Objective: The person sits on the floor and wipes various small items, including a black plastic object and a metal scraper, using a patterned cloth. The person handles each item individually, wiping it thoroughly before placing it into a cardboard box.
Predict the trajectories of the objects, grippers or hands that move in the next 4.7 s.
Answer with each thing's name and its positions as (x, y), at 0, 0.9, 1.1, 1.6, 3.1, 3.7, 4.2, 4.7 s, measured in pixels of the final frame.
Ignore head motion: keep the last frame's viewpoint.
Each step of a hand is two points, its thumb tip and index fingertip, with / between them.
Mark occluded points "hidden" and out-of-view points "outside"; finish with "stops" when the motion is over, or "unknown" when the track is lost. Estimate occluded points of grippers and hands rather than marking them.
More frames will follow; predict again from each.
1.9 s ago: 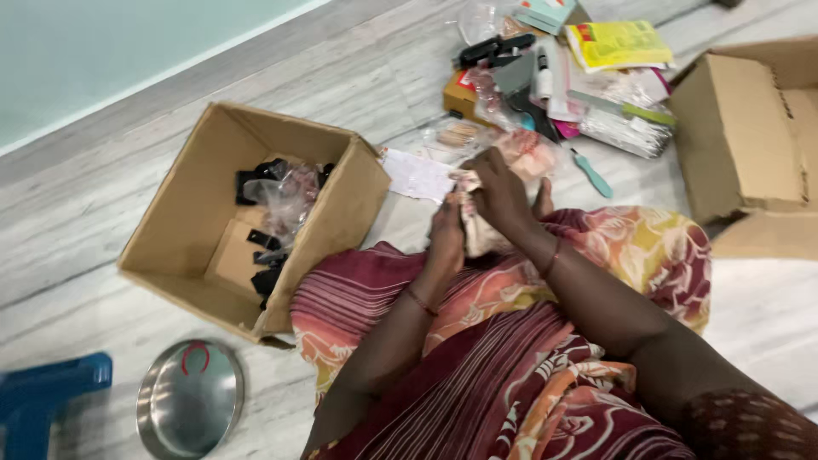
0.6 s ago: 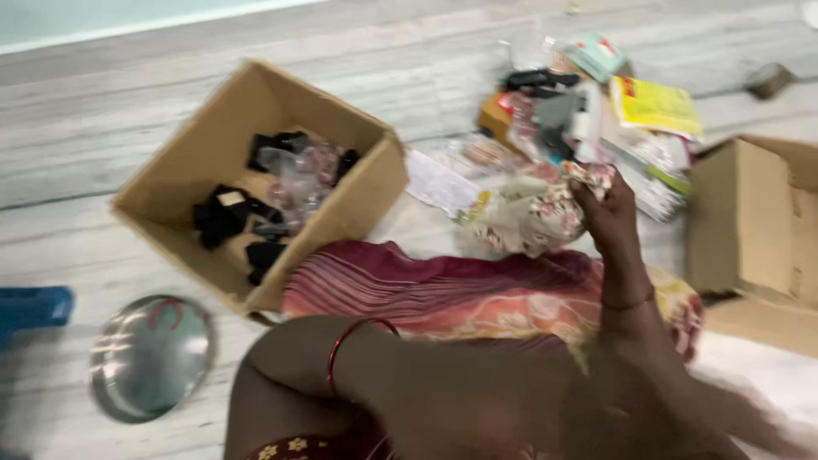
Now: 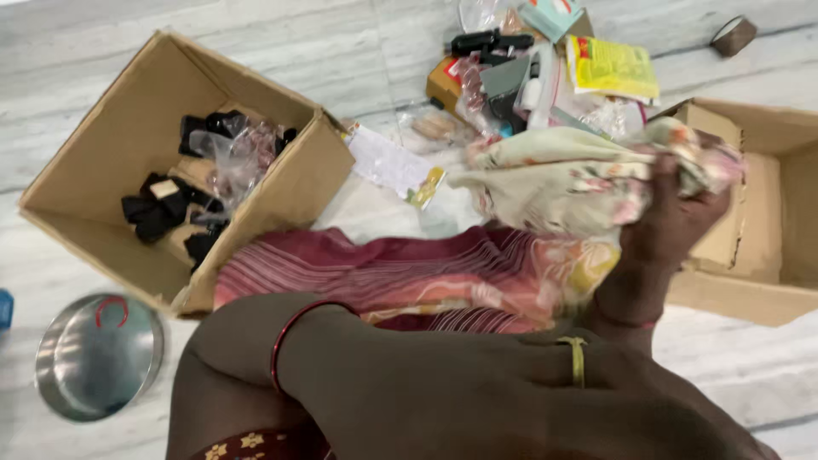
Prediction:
floral patterned cloth: (582, 179) (645, 189) (631, 186) (616, 184) (480, 238) (489, 231) (498, 235) (506, 241)
clear bag of peach-colored molds: hidden (498, 178) (494, 179) (440, 177) (473, 175) (490, 181) (496, 178) (535, 196)
left hand: (491, 302)/(494, 296) (496, 222)/(522, 178) (487, 204)/(505, 181) (421, 144)/(436, 139) (447, 176)/(441, 156) (450, 183)/(467, 180) (439, 178)/(455, 169) (445, 197)/(461, 184)
right hand: (665, 156)/(692, 146) (716, 178)/(744, 163) (705, 175)/(724, 161) (665, 161)/(693, 145) (485, 200)/(486, 189) (509, 195)/(517, 197) (526, 194)/(517, 175) (545, 194)/(538, 174)

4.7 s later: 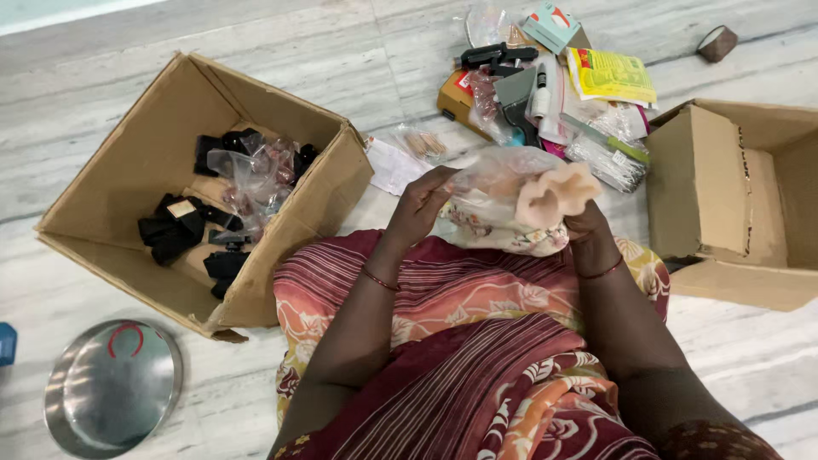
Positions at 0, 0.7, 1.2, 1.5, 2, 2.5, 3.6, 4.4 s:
floral patterned cloth: (505, 233) (507, 243) (507, 235) (507, 238) (504, 235) (502, 229) (521, 227) (514, 197)
clear bag of peach-colored molds: (530, 189) (492, 195) (482, 195) (468, 209) (474, 194) (469, 204) (465, 209) (464, 215)
left hand: (451, 186)/(466, 174) (473, 196)/(474, 196) (439, 193)/(446, 172) (434, 194)/(435, 171) (427, 193)/(424, 174) (435, 200)/(435, 187) (396, 180)/(386, 175) (420, 175)/(474, 165)
right hand: (541, 185)/(532, 168) (504, 199)/(518, 185) (521, 180)/(520, 183) (514, 187)/(517, 186) (514, 184)/(515, 187) (504, 183)/(507, 173) (512, 189)/(511, 176) (508, 186)/(487, 163)

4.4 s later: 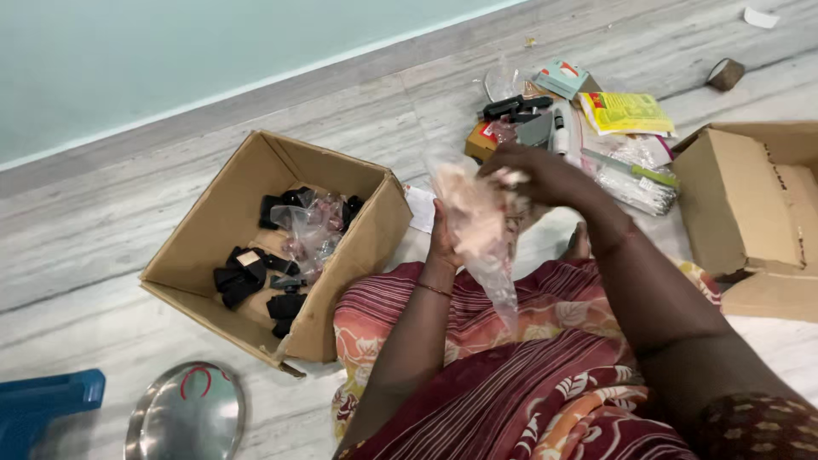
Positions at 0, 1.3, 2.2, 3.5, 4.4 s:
floral patterned cloth: (514, 202) (515, 233) (639, 157) (595, 180) (520, 194)
clear bag of peach-colored molds: (476, 227) (255, 180) (300, 197) stops
metal scraper with black handle: (534, 130) (534, 130) (547, 142) (475, 231) (466, 196)
clear packet with reddish contents: (504, 133) (504, 133) (527, 124) (443, 197) (443, 197)
left hand: (432, 198)/(479, 185) (239, 161)/(204, 178) (530, 167)/(527, 125) (494, 241)/(497, 231) (450, 189)/(471, 173)
right hand: (508, 193)/(485, 175) (511, 200)/(509, 190) (681, 142)/(697, 129) (635, 141)/(653, 126) (478, 210)/(477, 182)

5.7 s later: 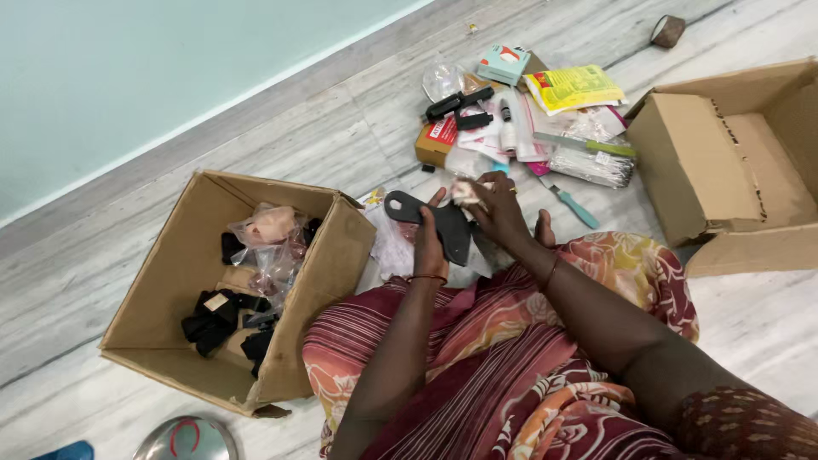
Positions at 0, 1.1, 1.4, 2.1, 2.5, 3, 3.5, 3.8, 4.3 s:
floral patterned cloth: (476, 217) (481, 218) (498, 228) (457, 246) (439, 253) (526, 185) (435, 208) (439, 232) (447, 227)
metal scraper with black handle: (442, 226) (440, 225) (420, 222) (415, 201) (411, 220) (400, 202) (417, 225) (413, 212) (426, 210)
left hand: (421, 205)/(443, 190) (455, 219)/(453, 213) (404, 203)/(413, 206) (414, 200)/(425, 182) (412, 218)/(421, 203) (382, 201)/(391, 188) (410, 220)/(427, 213) (394, 222)/(407, 200) (465, 254)/(452, 229)
right hand: (470, 211)/(464, 184) (464, 179)/(457, 151) (459, 216)/(453, 198) (451, 202)/(436, 183) (424, 232)/(427, 219) (532, 154)/(535, 134) (445, 223)/(432, 202) (431, 252)/(418, 229) (446, 229)/(431, 210)

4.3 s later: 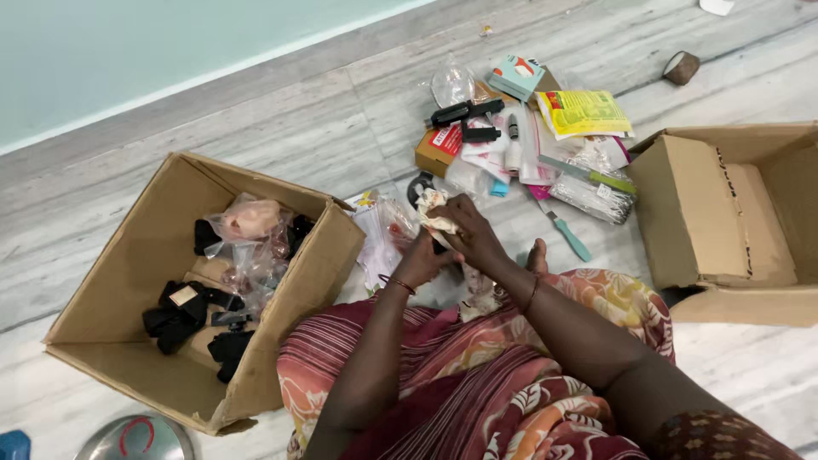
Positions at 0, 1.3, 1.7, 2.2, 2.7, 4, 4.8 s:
floral patterned cloth: (447, 230) (460, 218) (447, 238) (445, 227) (429, 245) (467, 186) (409, 219)
metal scraper with black handle: (426, 211) (455, 237) (401, 213) (415, 183) (417, 174) (445, 165) (394, 167)
left hand: (461, 258)/(449, 232) (466, 253)/(467, 239) (413, 210)/(401, 191) (407, 199)/(421, 186) (388, 192)/(422, 198) (433, 200)/(457, 195) (374, 190)/(412, 183)
right hand: (445, 232)/(433, 211) (458, 220)/(445, 199) (441, 236)/(437, 214) (437, 221)/(439, 195) (419, 234)/(417, 207) (465, 192)/(472, 160) (427, 250)/(409, 211)

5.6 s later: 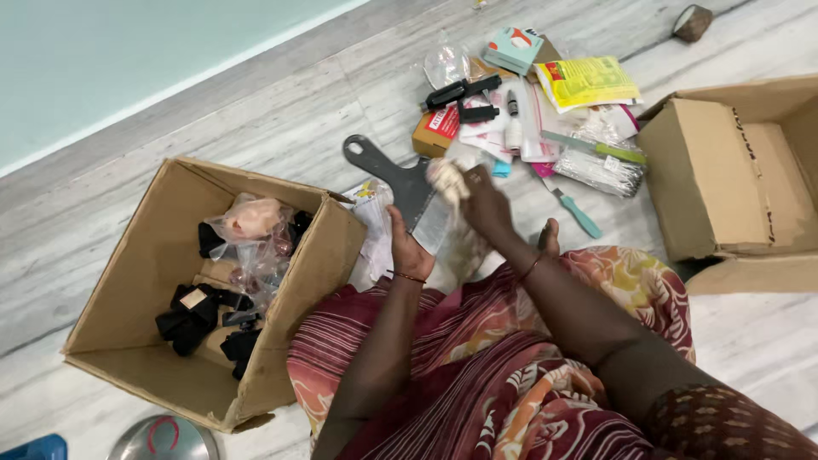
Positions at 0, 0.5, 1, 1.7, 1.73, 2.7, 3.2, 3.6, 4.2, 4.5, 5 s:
floral patterned cloth: (455, 204) (430, 219) (453, 257) (442, 191) (448, 191) (459, 209) (461, 211) (420, 230) (442, 212) (450, 210) (421, 222)
metal scraper with black handle: (406, 185) (391, 178) (416, 189) (404, 189) (402, 188) (436, 180) (435, 194) stops
left hand: (390, 210)/(415, 195) (371, 207)/(405, 190) (395, 202)/(390, 193) (384, 213)/(404, 194) (382, 213)/(402, 193) (416, 217)/(436, 200) (382, 202)/(409, 190) (387, 200)/(412, 195) (384, 200)/(416, 192) (383, 204)/(402, 197) (385, 205)/(409, 196)
right hand: (466, 200)/(458, 168) (447, 232)/(425, 204) (454, 204)/(466, 180) (451, 209)/(444, 183) (453, 211)/(445, 183) (453, 198)/(454, 168) (466, 197)/(473, 166) (437, 249)/(423, 219) (442, 245)/(422, 214) (469, 198)/(445, 174) (437, 250)/(406, 222)

